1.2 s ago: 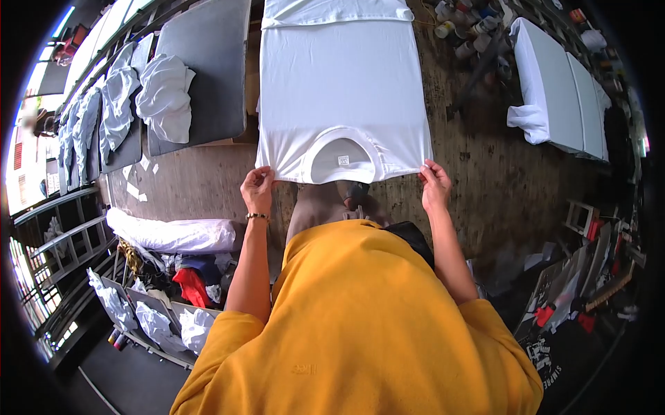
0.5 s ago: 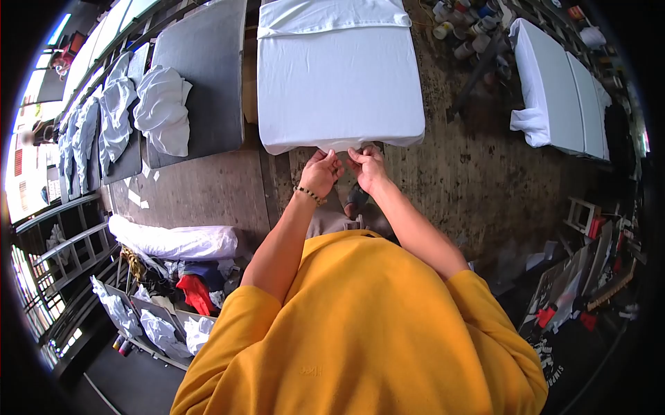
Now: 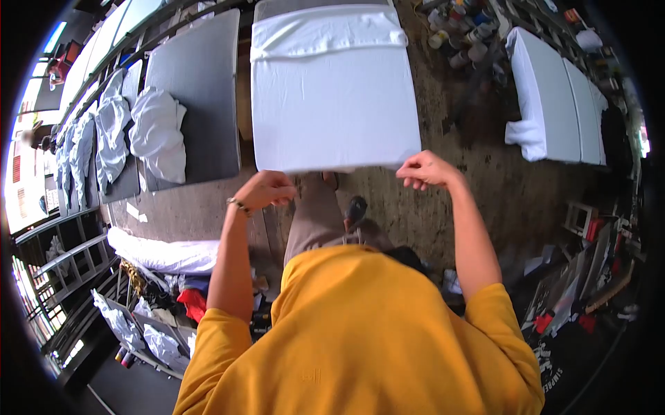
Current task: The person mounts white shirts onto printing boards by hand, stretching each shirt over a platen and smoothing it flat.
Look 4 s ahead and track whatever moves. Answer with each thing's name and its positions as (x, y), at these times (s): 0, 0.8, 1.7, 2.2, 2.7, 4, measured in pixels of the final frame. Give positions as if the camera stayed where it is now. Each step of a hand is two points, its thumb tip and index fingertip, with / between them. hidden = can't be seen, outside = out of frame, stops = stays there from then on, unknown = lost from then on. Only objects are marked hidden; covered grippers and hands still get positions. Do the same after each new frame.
white t-shirt: (335, 99) (324, 68) (326, 75) (334, 97) (330, 87) (322, 49)
left hand: (292, 182)/(289, 186) (260, 17)/(259, 19) (283, 112)/(279, 96) (280, 139)/(256, 129) (269, 144)/(259, 134) (253, 3)/outside
right hand: (398, 166)/(402, 172) (391, 1)/(395, 4) (366, 104)/(366, 93) (397, 132)/(414, 117) (408, 124)/(413, 119) outside

